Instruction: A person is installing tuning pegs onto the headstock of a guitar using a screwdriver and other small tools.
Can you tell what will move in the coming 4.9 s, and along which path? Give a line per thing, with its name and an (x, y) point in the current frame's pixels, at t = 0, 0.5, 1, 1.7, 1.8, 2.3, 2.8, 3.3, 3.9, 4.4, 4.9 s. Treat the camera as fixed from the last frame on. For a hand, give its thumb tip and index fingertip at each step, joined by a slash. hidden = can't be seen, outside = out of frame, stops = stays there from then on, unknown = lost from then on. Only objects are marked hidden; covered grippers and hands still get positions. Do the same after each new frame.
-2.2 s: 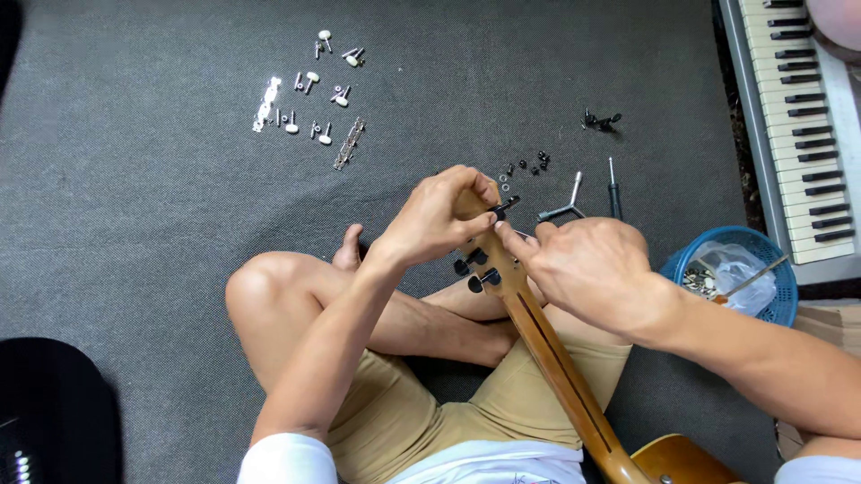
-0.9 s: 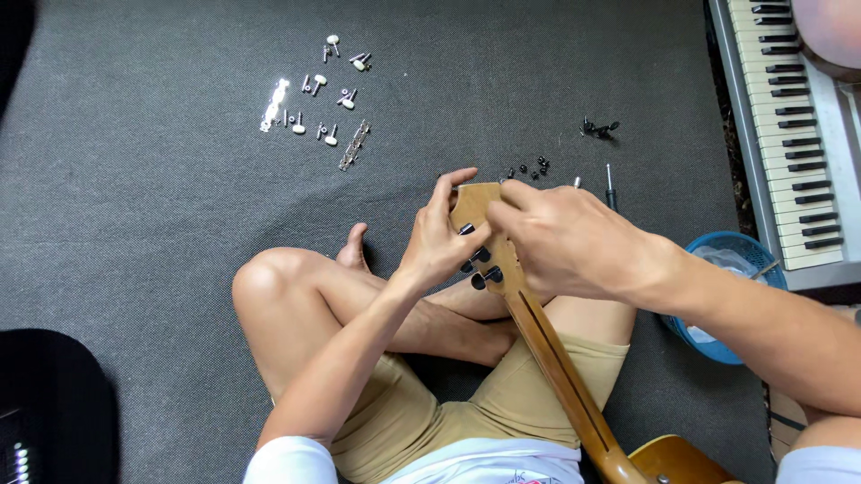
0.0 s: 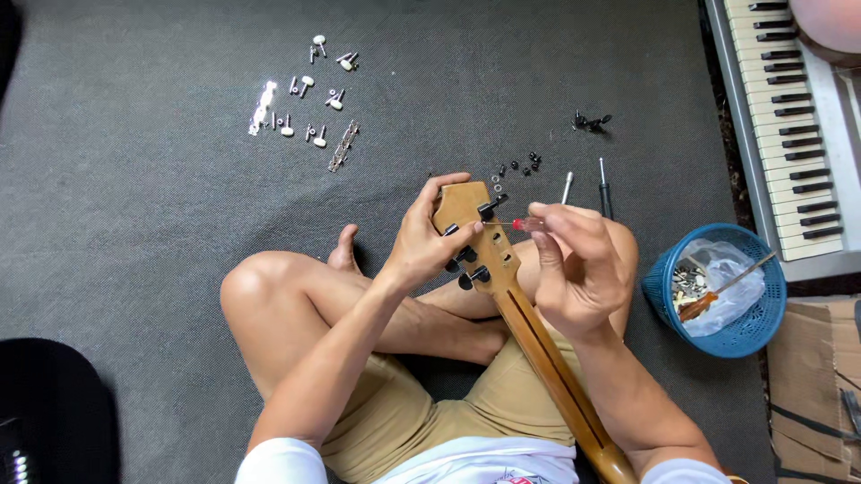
small red-handled screwdriver: (522, 225) (512, 234) (518, 232) (518, 231) (516, 236) (522, 230) (500, 235) (504, 237) (514, 242) (494, 236) (488, 235)
right hand: (530, 228)/(540, 220) (514, 245)/(534, 236) (529, 239)/(541, 233) (529, 238)/(543, 234) (523, 243)/(538, 237) (522, 232)/(523, 225) (514, 248)/(513, 230) (508, 250)/(523, 239) (526, 252)/(534, 242) (519, 254)/(521, 246) (532, 257)/(521, 249)

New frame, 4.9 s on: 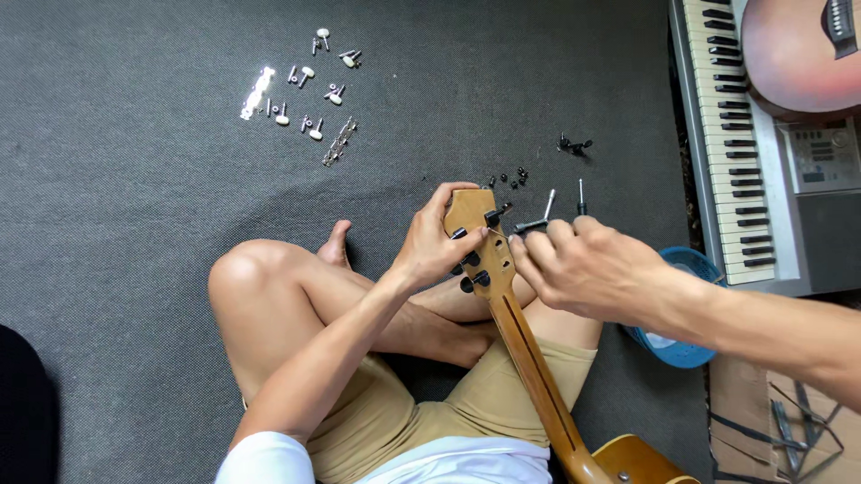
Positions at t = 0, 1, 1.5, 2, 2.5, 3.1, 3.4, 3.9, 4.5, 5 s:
right hand: (545, 260)/(534, 252) (547, 259)/(535, 248) (529, 244)/(532, 246) (537, 258)/(524, 250) (542, 263)/(527, 244) (535, 259)/(530, 257) (510, 250)/(521, 246) (543, 261)/(539, 241) (541, 258)/(527, 248) (532, 268)/(530, 246)

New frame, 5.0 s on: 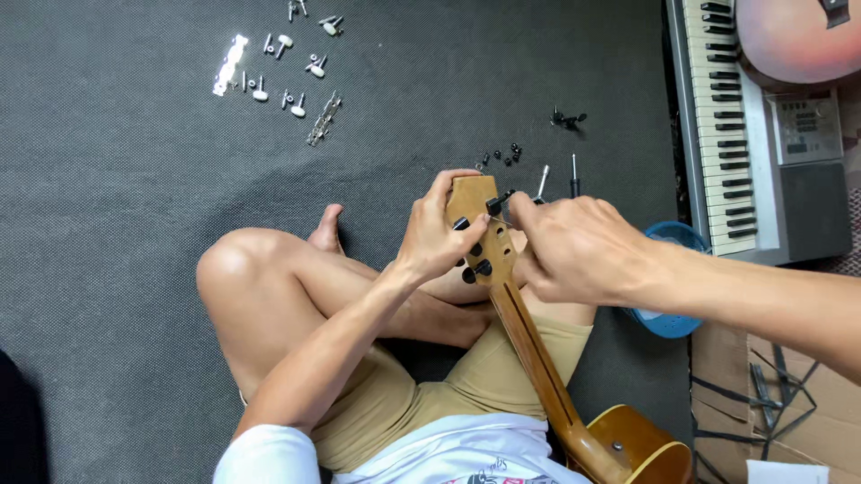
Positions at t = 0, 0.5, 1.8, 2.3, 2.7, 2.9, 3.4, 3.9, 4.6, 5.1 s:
right hand: (533, 252)/(530, 229) (547, 246)/(530, 234) (543, 259)/(545, 250) (541, 251)/(545, 246) (541, 251)/(541, 246) (540, 251)/(540, 248) (541, 250)/(541, 247) (541, 248)/(537, 244) (537, 247)/(520, 232) (532, 251)/(512, 233)

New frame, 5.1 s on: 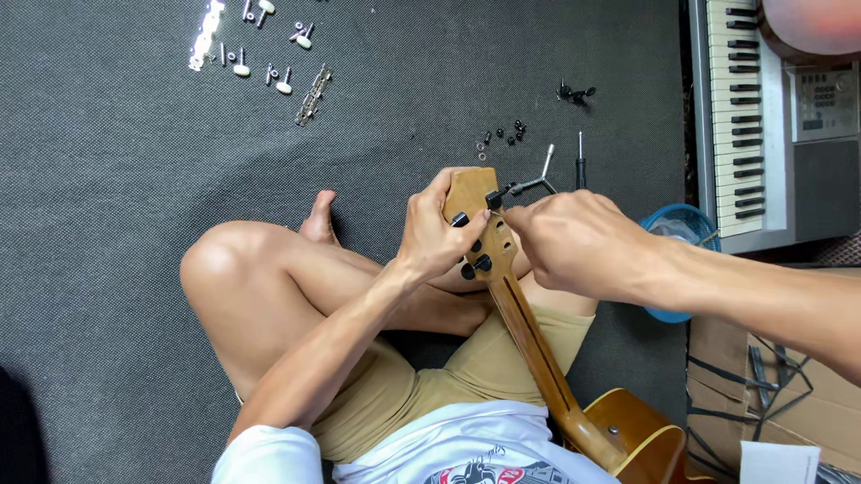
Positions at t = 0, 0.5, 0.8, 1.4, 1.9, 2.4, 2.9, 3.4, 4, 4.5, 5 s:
wooden acoustic guitar: (533, 348) (533, 345) (535, 346) (521, 330) stops
small red-handled screwdriver: (503, 216) (513, 215) (615, 160) (595, 78) (574, 81) (615, 83) (572, 197) (546, 197) (585, 81) (583, 88) hidden
black tuning peg: (581, 95) (581, 95) (581, 95) (577, 89) (574, 85) (592, 88) (541, 211) (509, 210) (501, 211) stops
left hand: (482, 212)/(478, 169) (486, 209)/(480, 169) (493, 211)/(484, 163) (478, 197)/(468, 161) (399, 131)/(407, 142) (402, 138)/(405, 146) (409, 147)/(409, 155) (415, 150)/(412, 156) (414, 153)/(412, 157) (416, 144)/(414, 151) (427, 149)/(425, 152)
right hand: (541, 249)/(519, 228) (530, 227)/(523, 225) (622, 180)/(597, 180) (582, 85)/(580, 82) (570, 91)/(571, 83) (588, 91)/(599, 86) (546, 210)/(541, 197) (513, 215)/(511, 204) (578, 85)/(573, 87) (570, 96)/(570, 90) (528, 80)/(531, 79)

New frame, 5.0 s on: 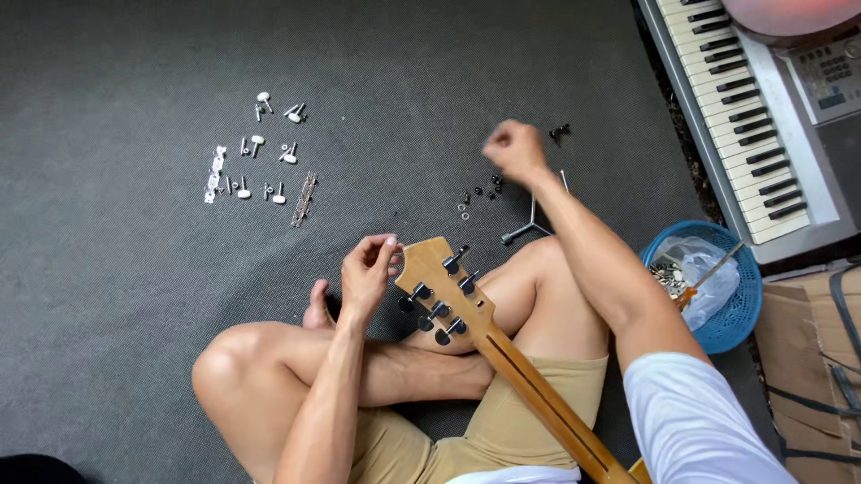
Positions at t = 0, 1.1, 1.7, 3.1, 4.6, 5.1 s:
small red-handled screwdriver: hidden (404, 233) (412, 235) hidden (493, 317) (491, 319)
left hand: (394, 237)/(396, 239) (352, 232)/(357, 232) (360, 232)/(365, 233) (392, 242)/(402, 249) (388, 250)/(397, 254) (391, 250)/(400, 254)
right hand: (492, 146)/(495, 145) (400, 240)/(375, 231) (406, 238)/(378, 233) (541, 298)/(497, 278) (501, 332)/(481, 317) (499, 331)/(477, 314)

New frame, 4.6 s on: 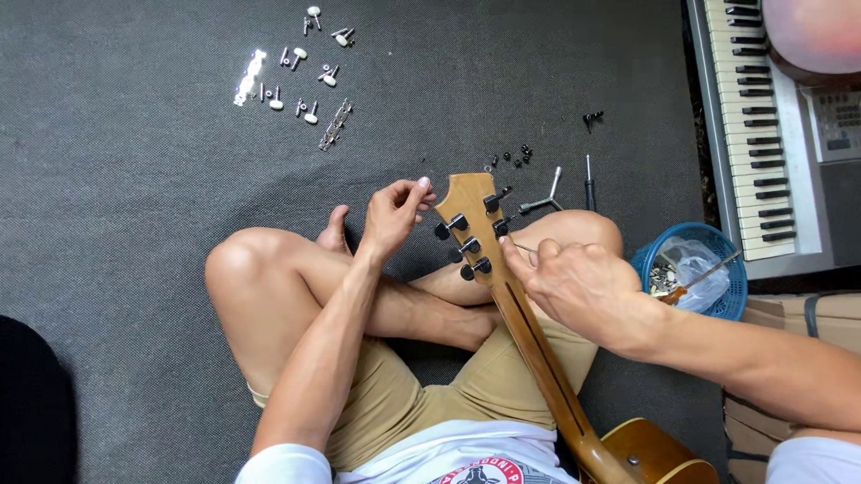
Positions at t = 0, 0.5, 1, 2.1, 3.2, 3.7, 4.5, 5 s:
small red-handled screwdriver: (530, 250) (526, 252) (509, 241) (541, 250) (531, 250) stops
left hand: (427, 179)/(431, 188) (430, 180)/(433, 190) (431, 180)/(433, 190) (487, 246)/(441, 206) (491, 240)/(459, 220) stops
right hand: (537, 262)/(516, 251) (534, 262)/(511, 247) (536, 263)/(521, 243) (538, 263)/(542, 240) (541, 263)/(540, 259) (554, 262)/(546, 264) (533, 269)/(543, 249) (532, 267)/(542, 253)

